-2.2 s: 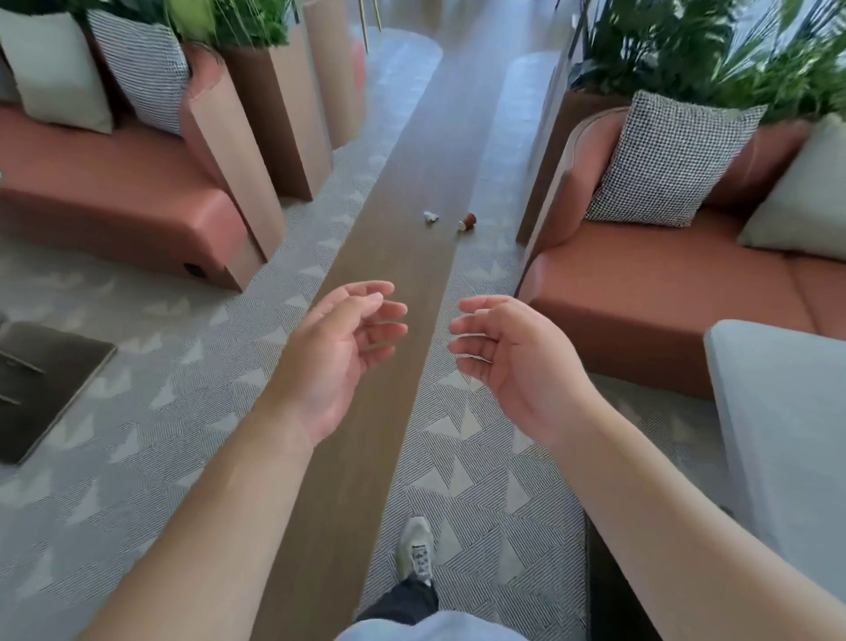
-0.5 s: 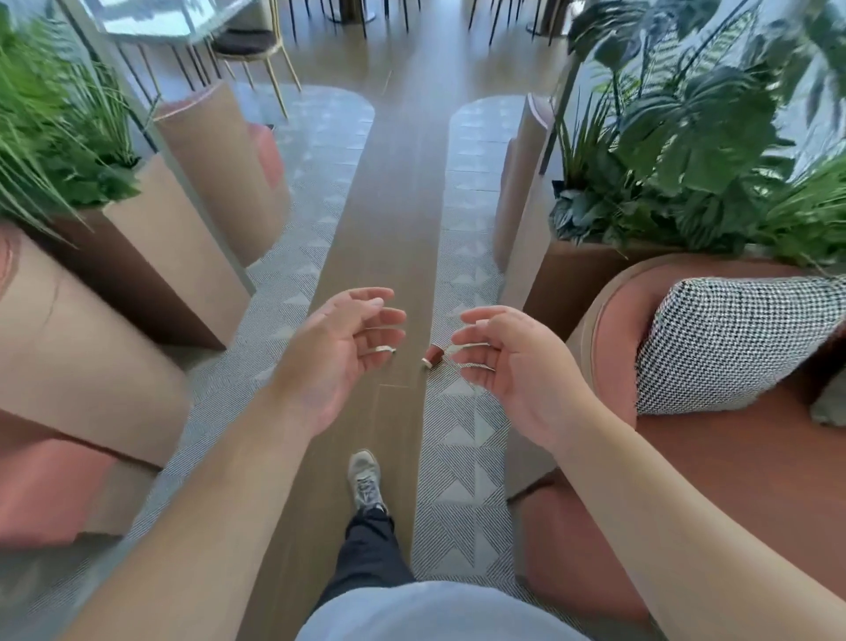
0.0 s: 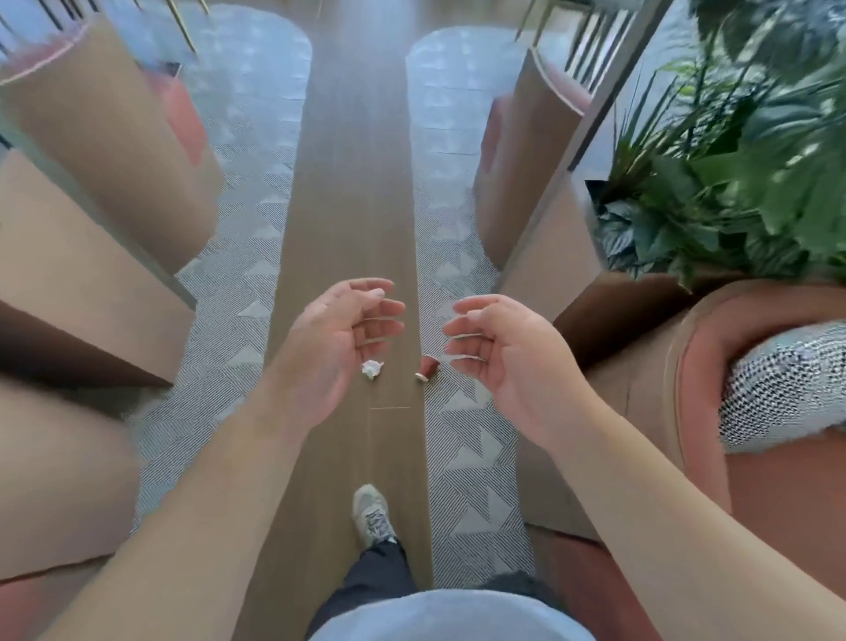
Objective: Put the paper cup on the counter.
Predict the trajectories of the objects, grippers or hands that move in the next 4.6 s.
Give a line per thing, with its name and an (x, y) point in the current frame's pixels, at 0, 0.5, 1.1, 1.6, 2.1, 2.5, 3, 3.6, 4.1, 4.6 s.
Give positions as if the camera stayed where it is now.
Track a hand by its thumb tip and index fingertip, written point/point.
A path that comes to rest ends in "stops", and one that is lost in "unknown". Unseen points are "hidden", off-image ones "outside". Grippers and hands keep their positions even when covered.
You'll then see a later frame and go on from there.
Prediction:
red paper cup: (427, 367) (427, 367) (427, 367) (427, 367) (427, 367) (427, 370) (387, 348) (356, 348) (352, 354) (365, 341)
crumpled white tissue: (371, 369) (371, 369) (371, 369) (371, 369) (371, 369) (371, 369) (371, 369) (371, 370) (370, 375) (386, 335)
left hand: (374, 294)/(390, 285) (377, 254)/(389, 250) (413, 316)/(419, 316) (404, 355)/(405, 355) (429, 367)/(418, 362) (431, 375)/(425, 376) (399, 357)/(385, 351) (368, 361)/(356, 350) (362, 368)/(351, 355) (374, 356)/(362, 343)
right hand: (468, 322)/(454, 311) (461, 277)/(451, 272) (461, 323)/(454, 319) (433, 343)/(429, 341) (431, 347)/(429, 345) (430, 347)/(427, 346) (415, 339)/(411, 337) (374, 366)/(373, 361) (372, 377)/(371, 375) (381, 340)/(381, 335)

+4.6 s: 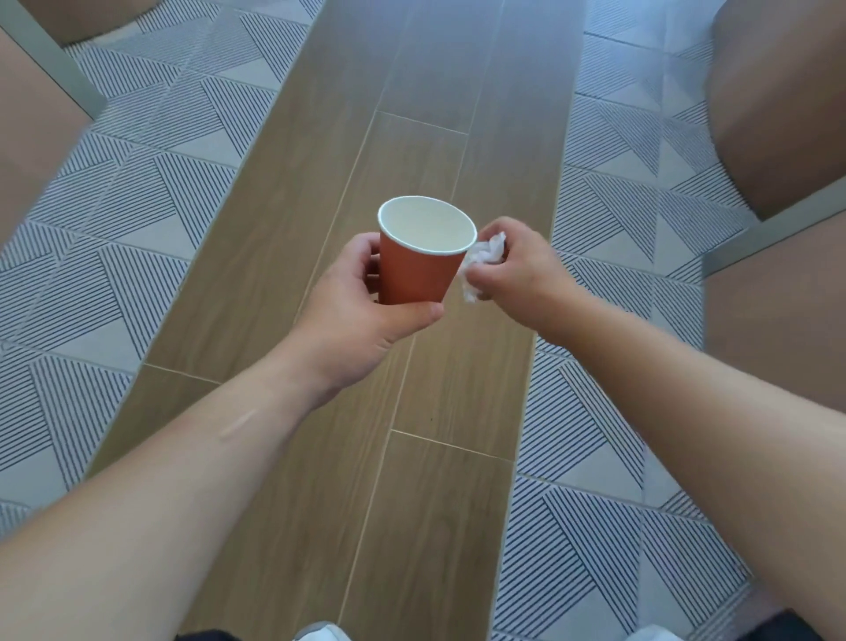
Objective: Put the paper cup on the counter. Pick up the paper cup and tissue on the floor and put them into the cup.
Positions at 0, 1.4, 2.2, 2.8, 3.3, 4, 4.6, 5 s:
red paper cup: (422, 252) outside hidden hidden hidden hidden hidden hidden
crumpled white tissue: (481, 262) (515, 83) hidden hidden hidden hidden hidden hidden
left hand: (440, 314)/(411, 255) (621, 247)/(552, 167) unknown
right hand: (471, 268)/(473, 254) (826, 121)/(791, 134) unknown

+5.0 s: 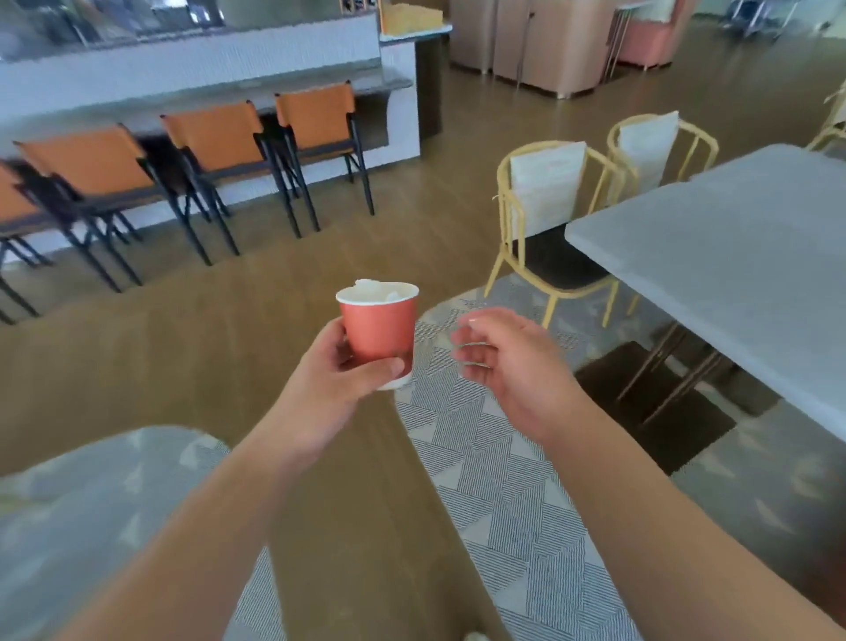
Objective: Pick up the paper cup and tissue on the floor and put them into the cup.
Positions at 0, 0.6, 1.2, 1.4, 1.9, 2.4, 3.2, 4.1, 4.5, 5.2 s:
red paper cup: (379, 332) (183, 285) (47, 202) (39, 191) (5, 131) outside outside outside outside outside
crumpled white tissue: (374, 291) (165, 257) (31, 179) (20, 169) outside outside outside outside outside outside
left hand: (400, 369)/(386, 326) (204, 303)/(193, 289) (58, 207)/(63, 206) (48, 194)/(52, 196) (25, 136)/(16, 138) outside outside outside outside outside
right hand: (466, 321)/(457, 321) (246, 255)/(244, 261) (102, 172)/(101, 176) (93, 158)/(94, 167) (72, 119)/(64, 122) (15, 115)/(4, 118) outside outside outside outside

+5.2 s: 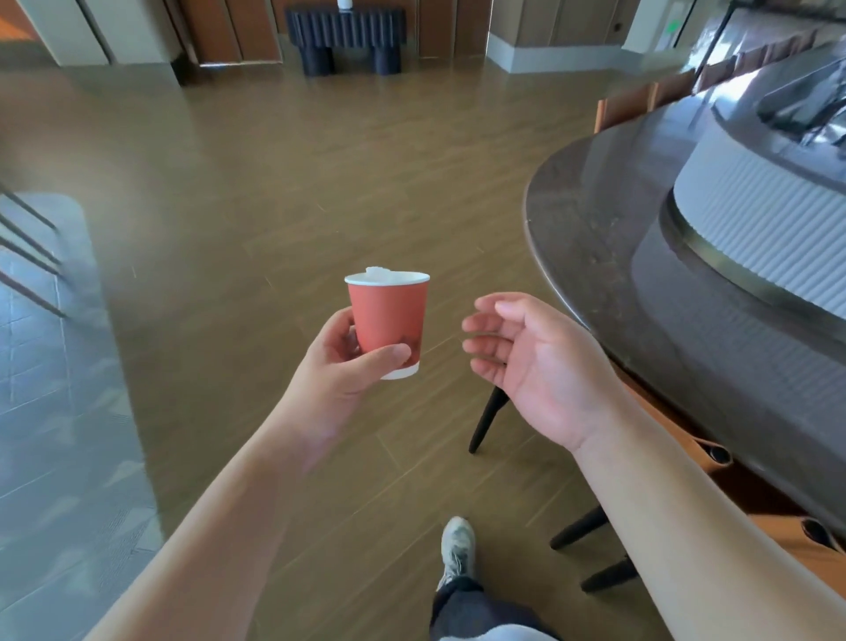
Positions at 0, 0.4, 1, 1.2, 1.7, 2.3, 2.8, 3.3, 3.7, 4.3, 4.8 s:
red paper cup: (389, 321) (418, 193) (403, 116) (391, 90) (382, 55) (415, 32) (435, 16) outside outside outside outside
crumpled white tissue: (382, 275) (415, 164) (401, 95) (390, 71) (383, 38) (416, 18) (437, 3) outside outside outside outside
left hand: (404, 356)/(393, 320) (427, 203)/(413, 198) (410, 122)/(405, 124) (393, 98)/(393, 96) (383, 57)/(387, 64) (416, 37)/(417, 37) (436, 16)/(437, 23) outside/(433, 4) outside/(445, 2) outside outside
right hand: (498, 307)/(478, 303) (481, 189)/(470, 184) (441, 116)/(434, 119) (426, 95)/(421, 96) (414, 56)/(409, 57) (439, 36)/(434, 33) (457, 22)/(452, 21) (447, 1)/(443, 1) (459, 2)/outside outside outside

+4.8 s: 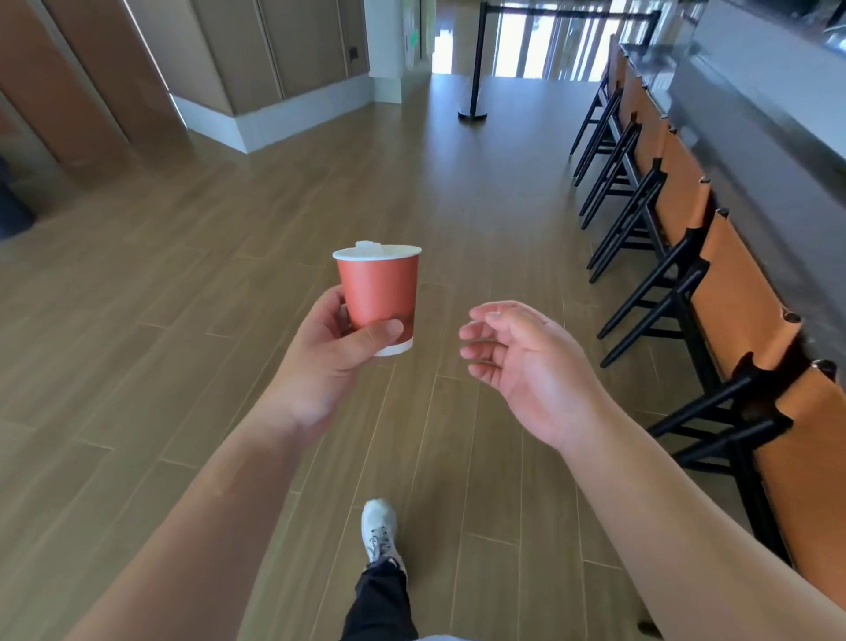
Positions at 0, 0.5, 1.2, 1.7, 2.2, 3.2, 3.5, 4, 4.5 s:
red paper cup: (379, 297) (358, 147) (394, 84) (421, 42) (402, 37) (375, 0) outside outside outside
crumpled white tissue: (371, 248) (355, 115) (393, 61) (420, 23) (401, 22) outside outside outside outside
left hand: (398, 331)/(387, 297) (363, 159)/(366, 156) (400, 91)/(397, 92) (427, 44)/(422, 51) (406, 43)/(403, 39) (380, 3)/(377, 6) outside outside outside
right hand: (487, 321)/(472, 317) (412, 163)/(405, 158) (433, 91)/(428, 92) (454, 46)/(449, 50) (426, 41)/(423, 42) (405, 6)/(403, 10) outside outside outside

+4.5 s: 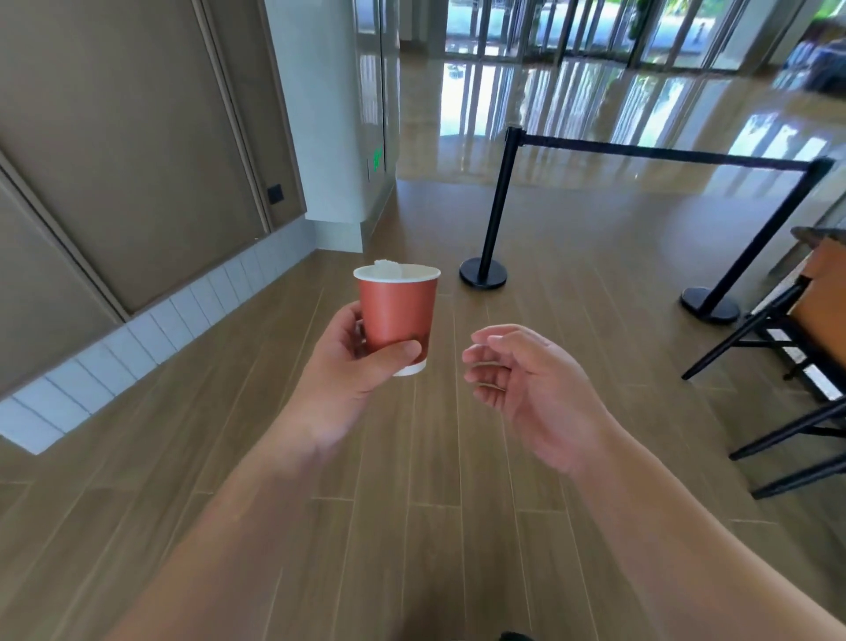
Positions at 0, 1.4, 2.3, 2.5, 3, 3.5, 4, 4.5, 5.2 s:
red paper cup: (397, 316) (405, 116) (400, 77) (413, 72) (444, 48) (444, 44) (440, 28) (450, 30) (458, 23)
crumpled white tissue: (390, 270) (403, 97) (400, 63) (413, 59) (444, 36) (442, 34) (439, 19) (450, 22) (458, 15)
left hand: (413, 351)/(398, 309) (411, 124)/(405, 118) (403, 82)/(401, 80) (416, 74)/(413, 74) (448, 50)/(444, 52) (446, 47)/(445, 48) (442, 28)/(440, 31) (453, 30)/(451, 32) (461, 25)/(458, 24)
right hand: (489, 343)/(473, 338) (438, 131)/(431, 132) (427, 83)/(423, 84) (438, 78)/(434, 79) (467, 56)/(464, 56) (462, 54)/(460, 54) (455, 39)/(453, 37) (466, 41)/(464, 39) (474, 30)/(472, 31)

